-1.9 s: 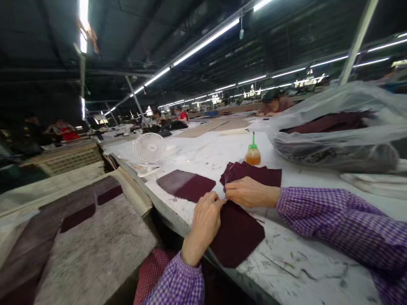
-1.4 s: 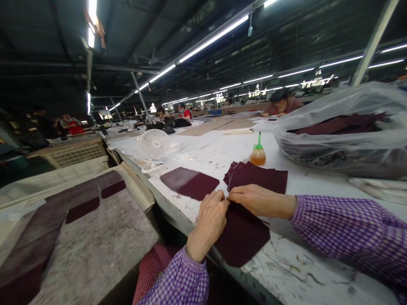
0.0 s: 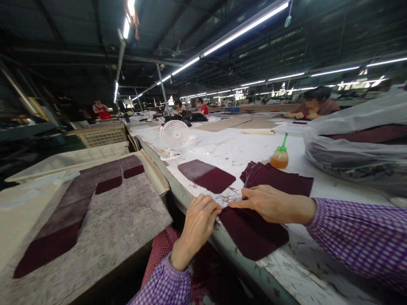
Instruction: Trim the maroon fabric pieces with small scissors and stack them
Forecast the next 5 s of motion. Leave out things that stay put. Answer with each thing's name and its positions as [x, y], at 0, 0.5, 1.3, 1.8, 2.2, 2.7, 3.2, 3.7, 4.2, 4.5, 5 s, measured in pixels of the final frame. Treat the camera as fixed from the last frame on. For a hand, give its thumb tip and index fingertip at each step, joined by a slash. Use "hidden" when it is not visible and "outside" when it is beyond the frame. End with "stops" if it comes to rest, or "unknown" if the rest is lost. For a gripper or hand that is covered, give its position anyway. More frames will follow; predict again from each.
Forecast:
maroon fabric piece: [253, 230] [253, 232] [267, 187] [272, 189] [282, 178] stops
maroon fabric piece: [214, 180] [214, 180] [214, 177] [217, 177] [218, 178] [171, 168] [213, 194] [244, 224] [246, 226] stops
left hand: [220, 208]/[220, 214] [209, 207]/[211, 211] [225, 190]/[223, 185] [211, 178]/[216, 180] [213, 177]/[215, 179] [162, 170]/[162, 167] [214, 203]/[216, 208] [234, 193]/[236, 190] [237, 198]/[243, 199] stops
right hand: [256, 204]/[230, 206] [242, 205]/[218, 210] [263, 171]/[259, 172] [251, 166]/[245, 170] [226, 171]/[222, 174] [215, 183]/[214, 177] [228, 170]/[224, 180] [249, 204]/[235, 187] [254, 190]/[249, 193] [254, 192]/[251, 195] [250, 198]/[251, 200]

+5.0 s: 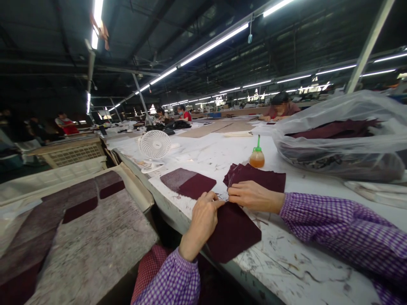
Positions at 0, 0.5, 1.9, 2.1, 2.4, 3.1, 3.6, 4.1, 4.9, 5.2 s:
maroon fabric piece: [232, 231] [232, 230] [230, 230] [232, 225] [249, 191] [258, 179] stops
maroon fabric piece: [196, 186] [196, 186] [196, 186] [196, 186] [195, 184] [195, 185] [141, 183] [221, 227] [236, 235] [235, 235]
left hand: [218, 203]/[228, 205] [213, 205]/[220, 209] [190, 195]/[193, 193] [203, 190]/[202, 188] [207, 190]/[207, 188] [189, 181]/[191, 183] [139, 182]/[139, 185] [216, 230]/[221, 233] [224, 205]/[231, 206] [223, 206]/[230, 207]
right hand: [233, 201]/[234, 203] [235, 203]/[225, 208] [224, 212]/[217, 208] [224, 212]/[220, 211] [239, 179]/[237, 176] [210, 182]/[204, 182] [198, 187]/[195, 182] [226, 209]/[214, 190] [240, 195]/[236, 200] [242, 199]/[240, 202]

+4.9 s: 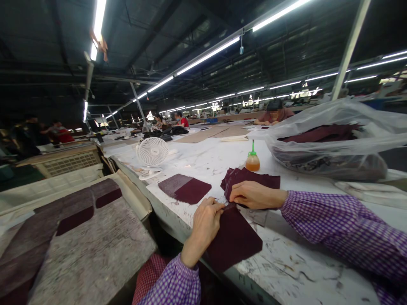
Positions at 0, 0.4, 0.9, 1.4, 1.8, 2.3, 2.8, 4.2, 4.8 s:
maroon fabric piece: [233, 239] [232, 239] [232, 239] [229, 238] [227, 239] [225, 241] [226, 239] [251, 183] [251, 183]
maroon fabric piece: [193, 191] [193, 191] [193, 191] [193, 191] [193, 191] [193, 191] [193, 191] [193, 188] [178, 185]
left hand: [221, 210]/[227, 210] [220, 210]/[227, 211] [220, 210]/[229, 212] [209, 214]/[217, 216] [204, 217]/[209, 219] [194, 219]/[197, 222] [186, 207]/[192, 207] [186, 191]/[188, 192] [143, 178]/[143, 179]
right hand: [236, 198]/[233, 204] [238, 203]/[236, 205] [236, 207]/[237, 209] [237, 211]/[229, 216] [237, 213]/[216, 215] [224, 211]/[203, 218] [222, 214]/[209, 208] [210, 183]/[210, 186] [193, 195]/[190, 189]

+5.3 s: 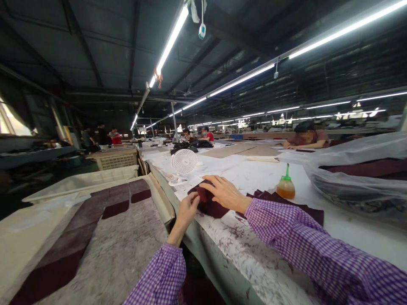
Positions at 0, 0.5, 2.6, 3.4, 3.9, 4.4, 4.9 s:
maroon fabric piece: [289, 209] [289, 209] [289, 209] [270, 217] [280, 215] [291, 212] [291, 212]
maroon fabric piece: [209, 200] [213, 204] [223, 251] [244, 288] [258, 284] [256, 274] [268, 271]
left hand: [201, 196]/[204, 195] [209, 211]/[211, 213] [222, 266]/outside [225, 271]/[220, 235] [240, 261]/[234, 232] [238, 251]/[232, 219] [251, 251]/[246, 208]
right hand: [212, 197]/[201, 186] [200, 198]/[200, 195] [228, 218]/[223, 223] [255, 201]/[253, 197] unknown

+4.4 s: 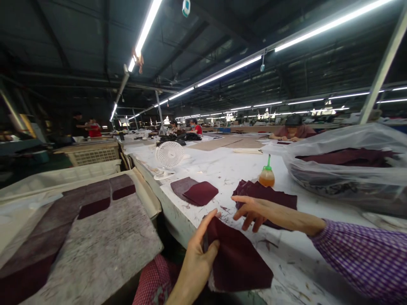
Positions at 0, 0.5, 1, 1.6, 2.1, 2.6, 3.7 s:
maroon fabric piece: [236, 258] [247, 255] [242, 247] [249, 253] [251, 254] [249, 252] [247, 253]
left hand: [221, 239]/[215, 209] [232, 238]/[229, 198] [231, 215]/[229, 210] [233, 217]/[241, 220] [236, 218]/[243, 221] [234, 220]/[239, 219] [224, 228]/[228, 230]

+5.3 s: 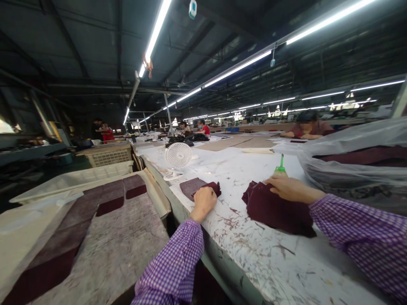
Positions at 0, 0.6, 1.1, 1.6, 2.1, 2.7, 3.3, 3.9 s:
maroon fabric piece: [279, 209] [289, 200] stops
maroon fabric piece: [211, 190] [212, 192] [213, 193] [161, 186] [228, 225] [255, 260] stops
left hand: [212, 194]/[214, 196] [211, 195]/[214, 197] [209, 193]/[209, 195] [150, 188]/[149, 188] [229, 241]/[237, 244] [244, 225]/[249, 223] [242, 223]/[250, 226] [242, 226]/[250, 229]
right hand: [269, 187]/[263, 186] [231, 186]/[224, 186] [217, 188]/[216, 191] [206, 199]/[206, 193] [227, 205]/[226, 198] [258, 221]/[246, 209] [261, 222]/[258, 223] [264, 227]/[251, 226]

